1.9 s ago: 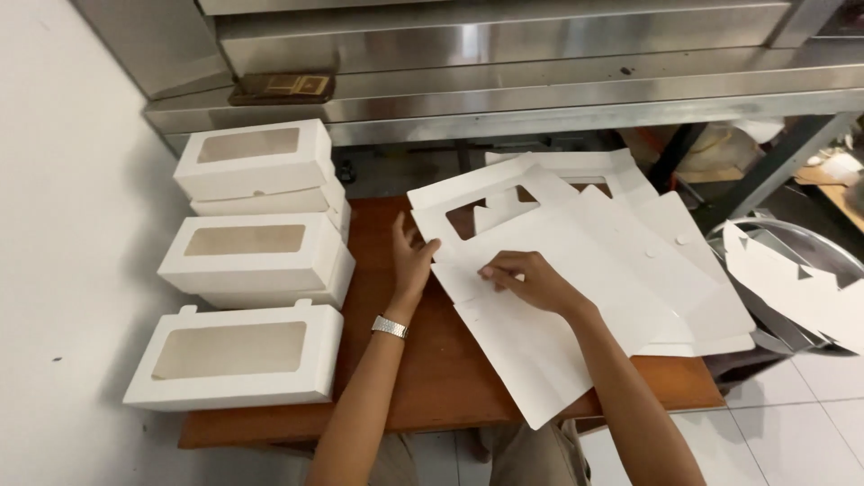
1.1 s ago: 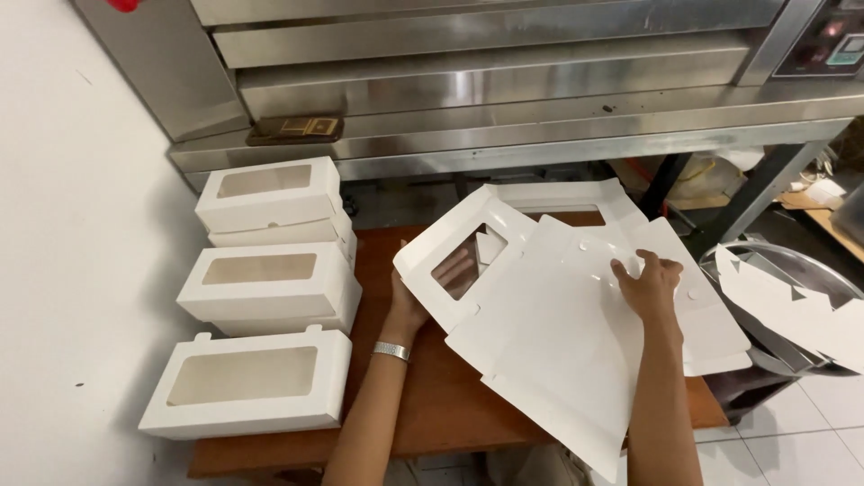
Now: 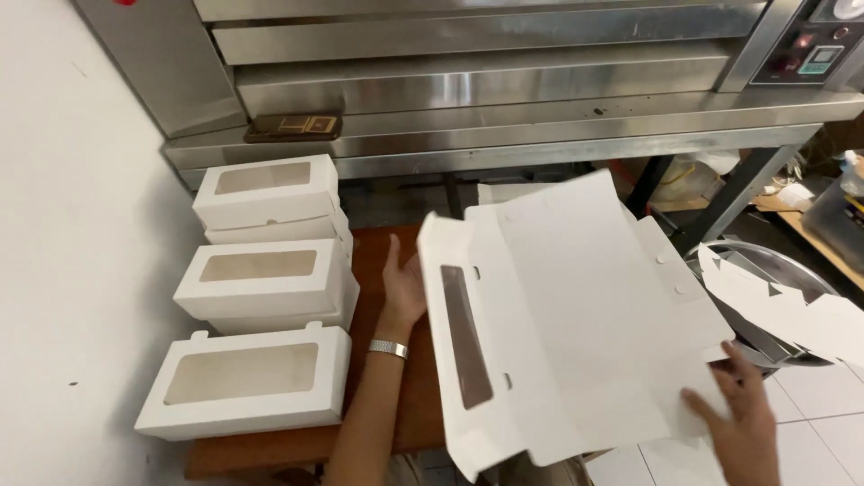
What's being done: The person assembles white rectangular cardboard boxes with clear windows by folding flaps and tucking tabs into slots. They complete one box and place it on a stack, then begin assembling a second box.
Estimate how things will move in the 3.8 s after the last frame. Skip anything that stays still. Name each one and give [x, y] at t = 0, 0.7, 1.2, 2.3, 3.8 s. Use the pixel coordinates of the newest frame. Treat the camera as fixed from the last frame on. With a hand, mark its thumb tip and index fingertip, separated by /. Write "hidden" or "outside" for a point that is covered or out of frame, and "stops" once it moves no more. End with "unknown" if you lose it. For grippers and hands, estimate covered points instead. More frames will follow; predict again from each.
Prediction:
white unfolded cardboard box with clear window: [567, 324] [526, 345] [521, 346] [539, 319] [520, 330]
left hand: [393, 234]/[442, 237] [428, 243]/[426, 243] [435, 254]/[419, 251] [423, 249]/[427, 254] [421, 262]/[426, 236]
right hand: [685, 394]/[723, 346] [612, 209]/[599, 230] [590, 252]/[605, 235] [602, 240]/[608, 255] [583, 230]/[585, 254]

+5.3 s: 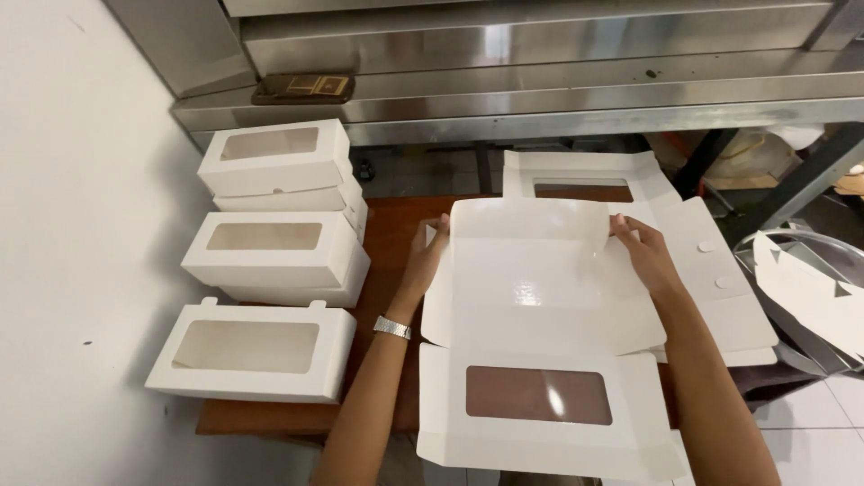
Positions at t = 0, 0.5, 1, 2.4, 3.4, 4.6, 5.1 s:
white unfolded cardboard box with clear window: [537, 331] [539, 339] [538, 340] [532, 338] [553, 350] [561, 351] [565, 354]
left hand: [449, 220]/[453, 228] [449, 241]/[466, 213] [456, 241]/[443, 210] [451, 233]/[442, 227] [480, 281]/[476, 246] [486, 297]/[498, 271] [522, 338]/[520, 296]
right hand: [610, 216]/[601, 234] [603, 249]/[589, 222] [596, 238]/[598, 220] [609, 245]/[610, 255] [515, 343]/[506, 288] [538, 359]/[538, 312] [563, 346]/[571, 303]

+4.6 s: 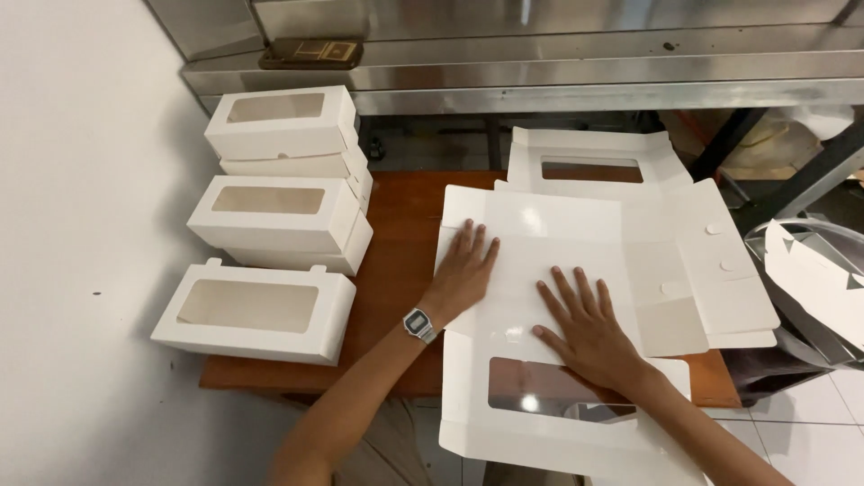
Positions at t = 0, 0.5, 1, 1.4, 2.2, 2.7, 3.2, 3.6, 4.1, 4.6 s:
white unfolded cardboard box with clear window: [556, 324] [560, 327] [559, 317] [558, 316] [554, 314] [543, 314] [535, 328] [535, 320] [596, 214] [571, 195]
left hand: [485, 270]/[498, 244] [517, 308]/[518, 267] [518, 312]/[514, 268] [517, 312]/[514, 267] [467, 233]/[465, 205] [443, 191]/[443, 195] [458, 215]/[467, 199] [454, 202]/[463, 184] [656, 172]/[684, 104] [621, 157]/[607, 162]
right hand: [532, 330]/[536, 284] [559, 319]/[569, 278] [600, 315]/[609, 269] [613, 321]/[594, 303] [638, 239]/[627, 215] [631, 206]/[617, 216] [606, 235]/[601, 215] [635, 214]/[623, 211] [710, 151]/[741, 44] [594, 173]/[635, 58]

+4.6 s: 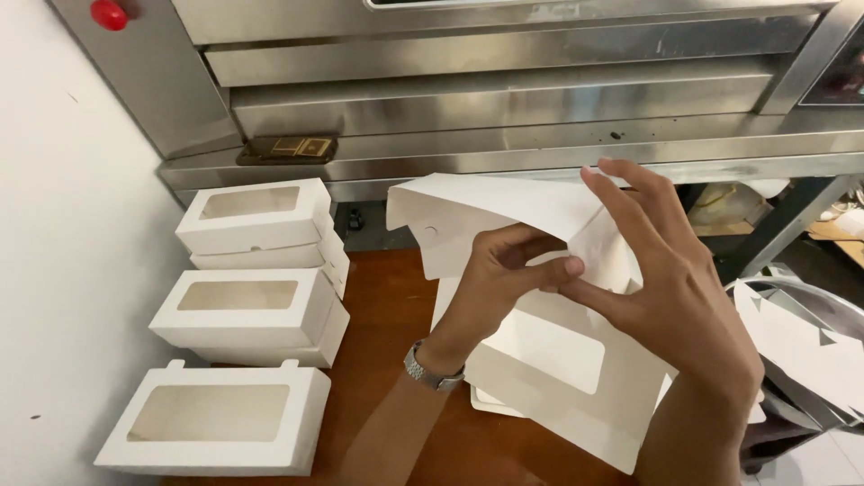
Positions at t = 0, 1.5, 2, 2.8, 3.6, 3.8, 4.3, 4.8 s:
white unfolded cardboard box with clear window: [540, 300] [528, 290] [524, 291] [516, 284] [486, 291] [486, 292] [486, 297] [507, 311]
left hand: [583, 264]/[571, 267] [549, 233]/[550, 228] [552, 236]/[551, 229] [548, 237]/[550, 227] [546, 235]/[548, 218] [545, 236]/[546, 220] [548, 233]/[540, 228] [532, 227]/[535, 213]
right hand: [560, 275]/[584, 175] [573, 210]/[573, 223] [573, 216]/[576, 235] [557, 231]/[557, 229] [556, 225]/[558, 209] [563, 223]/[559, 211] [546, 226]/[542, 223] [545, 273]/[536, 209]

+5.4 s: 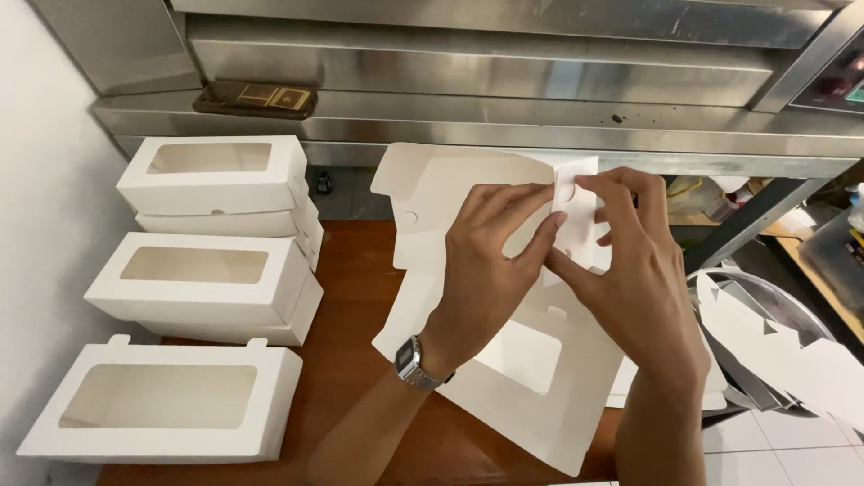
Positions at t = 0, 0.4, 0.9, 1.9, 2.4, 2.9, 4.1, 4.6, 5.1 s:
white unfolded cardboard box with clear window: [502, 290] [498, 287] [501, 286] [496, 281] [488, 294] [495, 320] [610, 344] [561, 339] [515, 318]
left hand: [560, 214]/[558, 189] [552, 208]/[532, 188] [542, 202]/[522, 228] [581, 247]/[564, 177] [573, 254]/[568, 195] [414, 282]/[364, 256] [390, 379]/[404, 363] [515, 433]/[534, 423] [578, 483]/[546, 420]
right hand: [549, 245]/[577, 184] [522, 261]/[562, 195] [529, 263]/[557, 202] [574, 224]/[579, 193] [578, 222]/[573, 220] [572, 244]/[603, 216] [674, 478]/[682, 423] [713, 434]/[704, 429] [605, 406]/[596, 434]

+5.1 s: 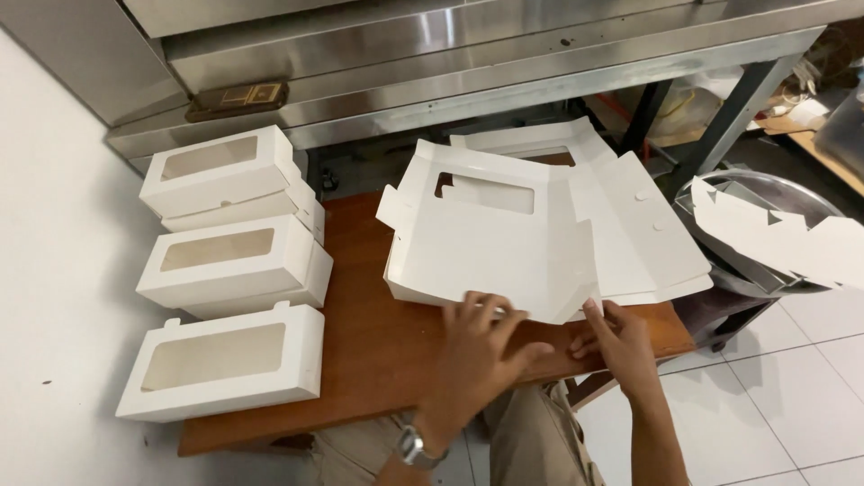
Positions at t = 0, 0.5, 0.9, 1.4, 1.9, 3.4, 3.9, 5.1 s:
white unfolded cardboard box with clear window: [489, 240] [497, 236] [497, 236] [499, 236] [491, 236] [491, 222] [531, 246] [466, 181]
left hand: [551, 354]/[528, 319] [568, 326]/[554, 328] [559, 337]/[553, 339] [551, 342]/[545, 344] [550, 336]/[544, 339] [542, 326]/[541, 326] [555, 379]/[555, 377] [525, 262]/[523, 261]
right hand: [584, 302]/[583, 329] [578, 327]/[575, 336] [569, 331]/[564, 336] [563, 334]/[557, 342] [559, 327]/[554, 337] [558, 315]/[553, 318] [582, 359]/[568, 349] [539, 260]/[535, 264]

